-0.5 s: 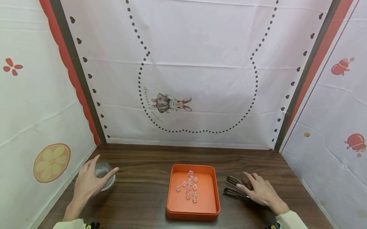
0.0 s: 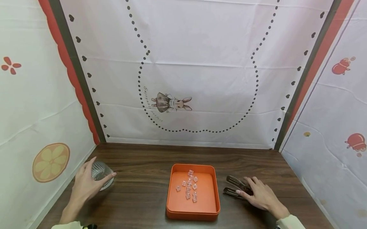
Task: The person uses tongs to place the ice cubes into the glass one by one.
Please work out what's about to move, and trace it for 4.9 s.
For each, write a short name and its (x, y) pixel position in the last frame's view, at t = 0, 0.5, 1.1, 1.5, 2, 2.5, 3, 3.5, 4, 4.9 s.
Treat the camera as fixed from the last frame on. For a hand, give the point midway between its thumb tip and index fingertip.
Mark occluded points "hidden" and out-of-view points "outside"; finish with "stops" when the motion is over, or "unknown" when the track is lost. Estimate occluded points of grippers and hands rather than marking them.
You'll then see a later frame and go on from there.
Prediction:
ribbed clear glass: (102, 175) (102, 174) (101, 174) (101, 174) (102, 174) (102, 174) (102, 174) (102, 175) (108, 177) (126, 178)
metal tongs: (245, 192) (246, 191) (246, 192) (246, 192) (247, 192) (248, 189) (248, 187) (248, 184) (244, 180) (232, 175)
left hand: (99, 164) (95, 166) (93, 166) (96, 168) (96, 168) (97, 168) (96, 168) (96, 168) (102, 169) (122, 170)
right hand: (232, 183) (233, 187) (234, 190) (234, 192) (235, 192) (237, 189) (235, 185) (232, 180) (228, 176) (214, 171)

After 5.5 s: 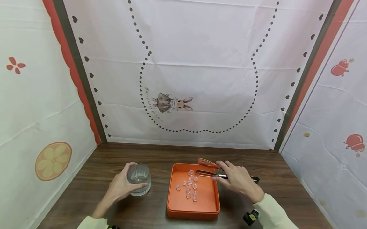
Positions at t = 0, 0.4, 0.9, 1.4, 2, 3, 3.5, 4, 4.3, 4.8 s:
ribbed clear glass: (139, 179) (143, 180) (147, 180) (148, 180) (149, 181) (155, 188) stops
metal tongs: (224, 173) (221, 172) (214, 174) (208, 177) (207, 177) (205, 180) (206, 180) (206, 180) (206, 180) (209, 174)
left hand: (135, 172) (140, 173) (144, 174) (145, 174) (146, 175) (153, 182) stops
right hand: (207, 170) (206, 171) (199, 174) (194, 177) (193, 177) (192, 181) (193, 183) (194, 183) (194, 183) (197, 176)

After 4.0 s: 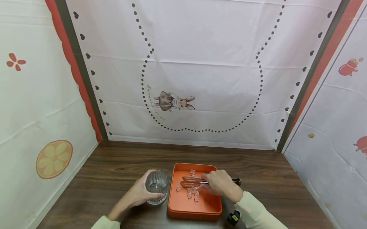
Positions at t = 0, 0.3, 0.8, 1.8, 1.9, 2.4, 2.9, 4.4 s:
metal tongs: (208, 181) (208, 180) (211, 175) (210, 171) (209, 170) (202, 168) (189, 168) (182, 170)
clear ice cube: (191, 182) (191, 181) (193, 174) (190, 168) (189, 168) (181, 166) (166, 168) (160, 190)
right hand: (195, 183) (196, 183) (198, 176) (198, 173) (197, 173) (190, 172) (177, 172) (169, 173)

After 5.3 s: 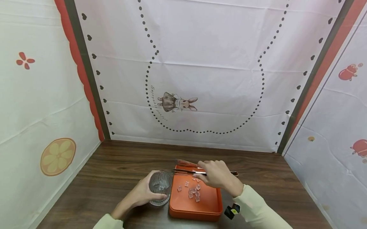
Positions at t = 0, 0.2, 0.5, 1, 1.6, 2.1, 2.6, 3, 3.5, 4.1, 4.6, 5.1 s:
metal tongs: (202, 170) (205, 172) (205, 175) (203, 182) (203, 185) (204, 185) (204, 183) (206, 183) (208, 179) (209, 175) (207, 172) (203, 170)
clear ice cube: (187, 184) (187, 184) (187, 184) (187, 184) (187, 184) (187, 185) (187, 183) (188, 182) (190, 177) (191, 172) (188, 169) (184, 167)
right hand: (189, 171) (191, 173) (190, 177) (189, 184) (189, 186) (190, 186) (190, 184) (193, 185) (195, 181) (195, 177) (193, 176) (191, 173)

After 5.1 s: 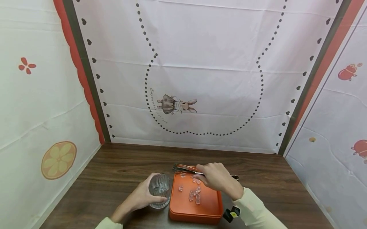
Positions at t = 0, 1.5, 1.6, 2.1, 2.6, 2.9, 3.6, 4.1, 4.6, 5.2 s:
metal tongs: (202, 172) (189, 171) (188, 171) (187, 171) (188, 171) (192, 172) (201, 173) (205, 176) (206, 180) (203, 184)
clear ice cube: (183, 169) (167, 169) (167, 169) (166, 169) hidden hidden hidden hidden hidden hidden
right hand: (190, 175) (176, 175) (176, 175) (174, 175) (174, 174) (178, 174) (186, 173) (191, 177) (192, 182) (189, 186)

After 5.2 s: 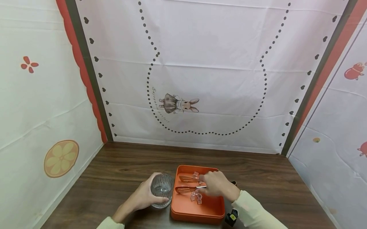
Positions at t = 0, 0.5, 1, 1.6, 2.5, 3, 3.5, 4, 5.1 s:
metal tongs: (205, 184) (205, 185) (204, 186) (204, 186) (205, 185) (207, 181) (209, 179) (209, 178) (194, 175)
clear ice cube: (182, 188) (182, 186) (182, 187) (182, 187) (182, 185) (184, 178) (186, 175) (186, 172) (169, 171)
right hand: (191, 186) (191, 188) (191, 189) (189, 188) (189, 183) (193, 182) (195, 179) (196, 178) (179, 177)

